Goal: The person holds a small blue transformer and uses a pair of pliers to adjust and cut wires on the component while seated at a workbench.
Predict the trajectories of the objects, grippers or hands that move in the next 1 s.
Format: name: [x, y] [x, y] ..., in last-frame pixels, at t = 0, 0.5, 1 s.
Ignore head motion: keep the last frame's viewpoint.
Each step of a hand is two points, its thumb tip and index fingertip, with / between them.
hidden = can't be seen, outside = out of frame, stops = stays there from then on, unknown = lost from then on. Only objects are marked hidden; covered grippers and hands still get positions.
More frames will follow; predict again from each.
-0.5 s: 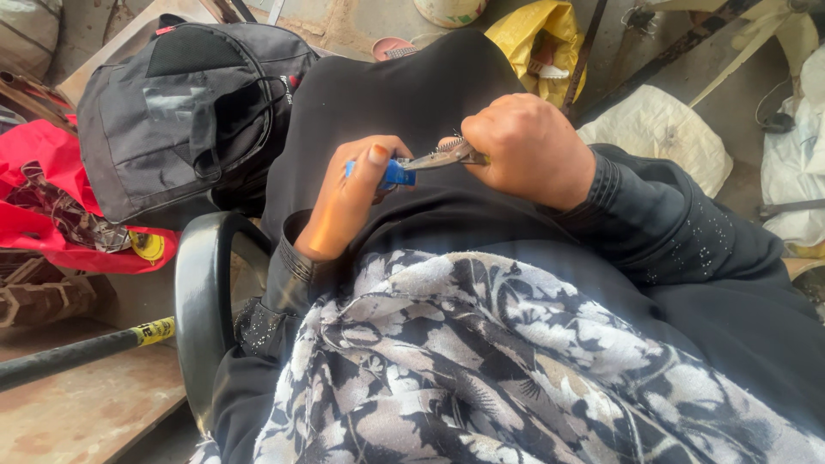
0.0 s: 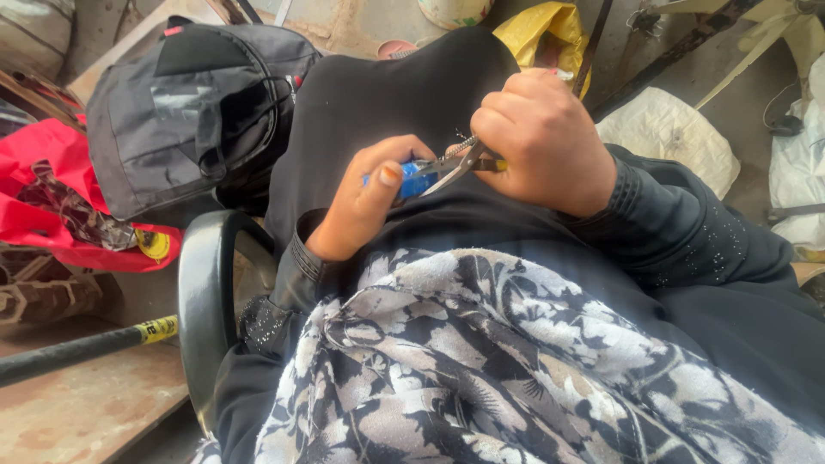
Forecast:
small blue transformer: [409, 180] [406, 171] [401, 160]
left hand: [389, 163]/[428, 173] [408, 197]/[428, 148] [446, 196]/[400, 118]
right hand: [463, 156]/[487, 133] [452, 134]/[502, 132] [465, 160]/[488, 140]

